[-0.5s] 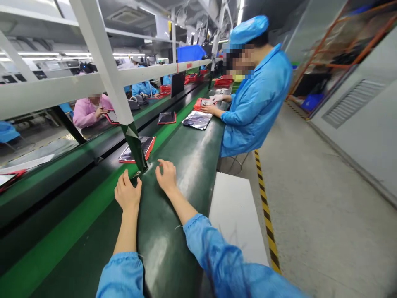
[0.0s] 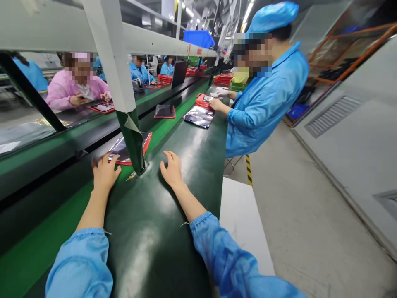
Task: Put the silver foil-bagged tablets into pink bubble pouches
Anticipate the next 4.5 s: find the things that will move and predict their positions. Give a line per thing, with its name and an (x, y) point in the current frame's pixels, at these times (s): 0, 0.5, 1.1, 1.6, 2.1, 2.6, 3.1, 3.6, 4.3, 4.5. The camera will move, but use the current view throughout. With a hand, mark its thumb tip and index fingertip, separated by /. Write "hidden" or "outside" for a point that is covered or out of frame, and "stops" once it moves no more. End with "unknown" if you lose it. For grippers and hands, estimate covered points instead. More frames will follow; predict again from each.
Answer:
silver foil-bagged tablet: (126, 147) (126, 147) (126, 147) (108, 164) (98, 169) (88, 177) (80, 173) (74, 184) hidden hidden
pink bubble pouch: (146, 145) (146, 145) (146, 145) (111, 177) (79, 198) (73, 201) (59, 199) (70, 192) hidden hidden
left hand: (120, 164)/(119, 155) (129, 165)/(132, 165) (130, 163)/(129, 165) (92, 184)/(95, 181) (114, 178)/(108, 167) (112, 172)/(113, 167) (97, 171)/(95, 167) (59, 192)/(60, 185) unknown
right hand: (164, 161)/(164, 151) (167, 159)/(165, 151) (166, 161)/(163, 155) (165, 162)/(161, 160) (161, 163)/(157, 162) (161, 164)/(157, 163) (160, 164)/(156, 164) (161, 164)/(157, 164) (143, 201)/(133, 195) outside/(129, 249)

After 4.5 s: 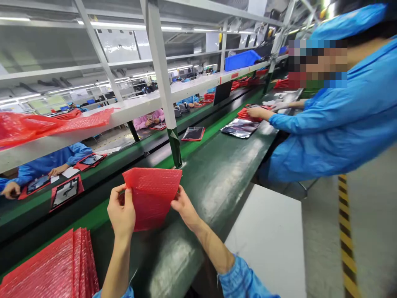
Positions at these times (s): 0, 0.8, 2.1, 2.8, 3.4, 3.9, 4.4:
silver foil-bagged tablet: hidden (166, 218) (202, 215) (205, 218) (208, 221) (223, 226) (221, 221)
pink bubble pouch: (151, 196) (174, 246) (163, 280) (142, 233) (129, 225) (150, 210) (149, 210)
left hand: (129, 188)/(128, 187) (149, 240)/(154, 233) outside/(135, 288) (142, 245)/(144, 229) (160, 232)/(154, 221) (157, 236)/(155, 230) (154, 235)/(153, 230)
right hand: (174, 198)/(170, 183) (179, 212)/(176, 209) (211, 197)/(218, 206) unknown

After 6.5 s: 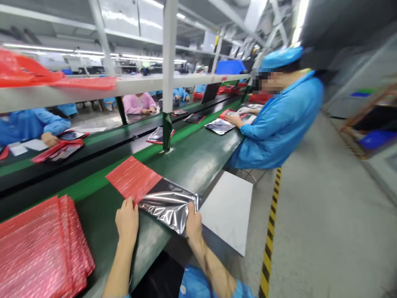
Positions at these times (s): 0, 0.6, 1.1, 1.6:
silver foil-bagged tablet: (169, 204) (171, 204) (184, 246) outside
pink bubble pouch: (133, 179) (136, 180) (144, 192) (174, 243)
left hand: (135, 203)/(134, 204) (143, 206)/(142, 204) (143, 213)/(134, 213) (171, 287)/(156, 265)

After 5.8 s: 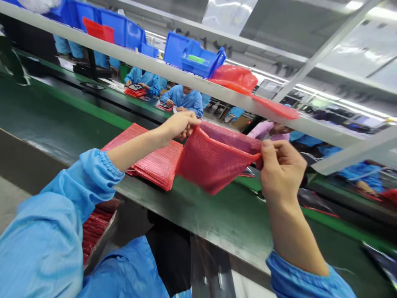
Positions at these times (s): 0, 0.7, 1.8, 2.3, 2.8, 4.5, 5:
pink bubble pouch: (216, 157) (164, 153) stops
silver foil-bagged tablet: (313, 201) (313, 201) (226, 152) (223, 157) (219, 155) (249, 241) (265, 264)
pink bubble pouch: (316, 210) (316, 210) (218, 158) (215, 166) (212, 161) (242, 179) (227, 186)
left hand: (198, 122)/(192, 125) (138, 196)/(140, 188) (190, 214)/(188, 212) (191, 213)/(187, 210) (191, 214)/(189, 211) (193, 189)/(192, 176) (196, 202)/(196, 202)
right hand: (261, 141)/(257, 154) (184, 182)/(185, 178) (224, 160)/(229, 164) (238, 165)/(241, 169) (234, 165)/(234, 171) (250, 267)/(242, 264) (279, 290)/(276, 289)

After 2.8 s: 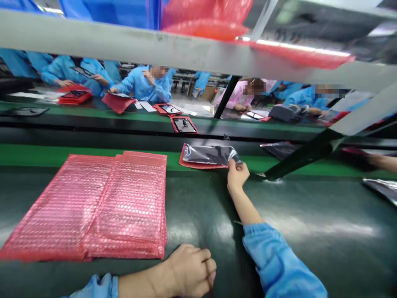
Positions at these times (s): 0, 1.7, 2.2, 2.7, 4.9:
silver foil-bagged tablet: (210, 154) (308, 286) outside outside outside
pink bubble pouch: (205, 165) outside (275, 260) (258, 247) outside
left hand: (211, 274)/(206, 273) (199, 233)/(190, 208) (210, 251)/(209, 244) (224, 242)/(213, 238) (223, 289)/(215, 287)
right hand: (231, 159)/(234, 166) outside outside outside outside

